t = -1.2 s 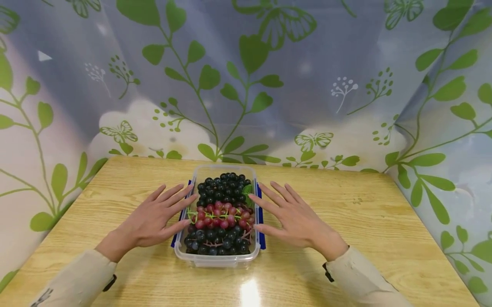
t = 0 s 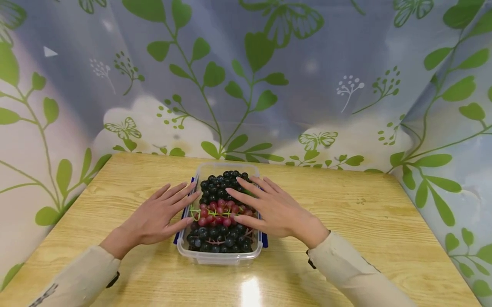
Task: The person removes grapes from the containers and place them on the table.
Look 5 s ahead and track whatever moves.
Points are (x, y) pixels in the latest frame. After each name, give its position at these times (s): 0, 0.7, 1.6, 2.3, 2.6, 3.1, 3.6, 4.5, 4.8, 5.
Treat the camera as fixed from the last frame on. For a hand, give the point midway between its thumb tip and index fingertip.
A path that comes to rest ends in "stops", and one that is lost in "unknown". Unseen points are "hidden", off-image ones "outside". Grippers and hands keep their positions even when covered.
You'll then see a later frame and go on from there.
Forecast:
bunch of red grapes: (223, 213) (223, 213) (223, 213) (223, 213) (217, 215) (218, 216) (219, 215) (248, 190) (266, 182) (277, 182)
right hand: (233, 201) (221, 205) (218, 209) (219, 207) (222, 208) (223, 210) (223, 205) (245, 176) (265, 170) (275, 169)

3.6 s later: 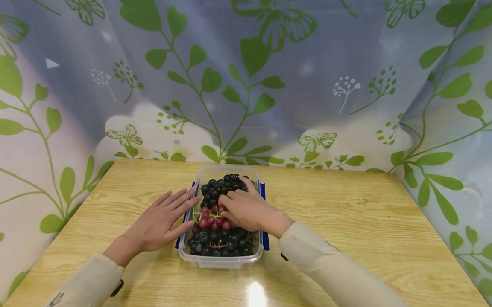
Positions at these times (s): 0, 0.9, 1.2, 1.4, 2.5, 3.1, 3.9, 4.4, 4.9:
bunch of red grapes: (218, 219) (246, 194) (265, 186) (276, 185) (282, 209) (275, 216) (271, 217) (271, 216) (272, 212)
right hand: (224, 209) (244, 179) (263, 172) (274, 172) (287, 194) (281, 200) (277, 205) stops

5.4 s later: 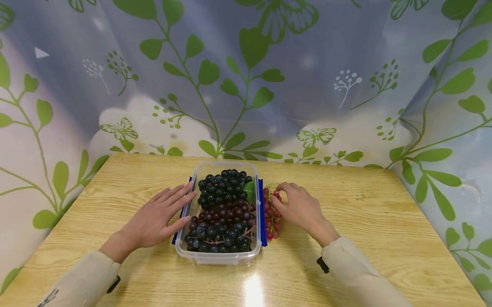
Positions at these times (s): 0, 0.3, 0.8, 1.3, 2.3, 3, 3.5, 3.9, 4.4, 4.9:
right hand: (272, 192) (262, 190) (240, 203) (225, 219) (222, 231) (223, 233) (227, 233) (225, 235) (225, 235) (226, 225)

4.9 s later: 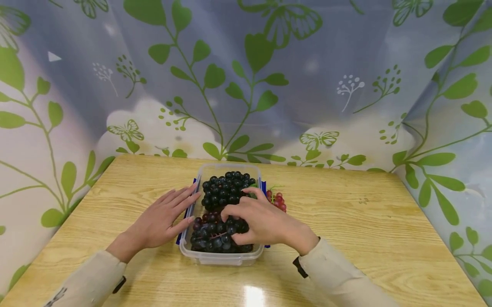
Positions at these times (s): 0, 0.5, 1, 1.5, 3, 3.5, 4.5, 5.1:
bunch of blue-black grapes with a brown stem: (222, 235) (232, 218) (257, 188) (287, 181) (298, 206) (297, 213) (299, 217) (297, 219)
right hand: (229, 226) (239, 209) (260, 181) (287, 174) (297, 199) (294, 207) (295, 209) (299, 209)

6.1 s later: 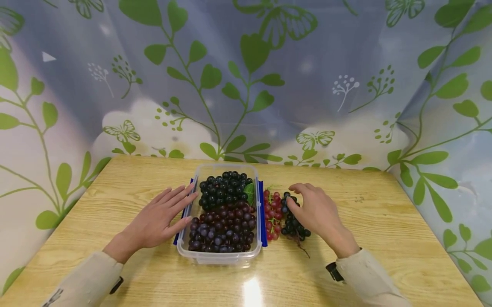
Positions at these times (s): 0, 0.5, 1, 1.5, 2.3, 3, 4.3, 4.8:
right hand: (286, 193) (266, 193) (237, 204) (226, 211) (215, 203) (207, 225) (205, 241) (205, 240)

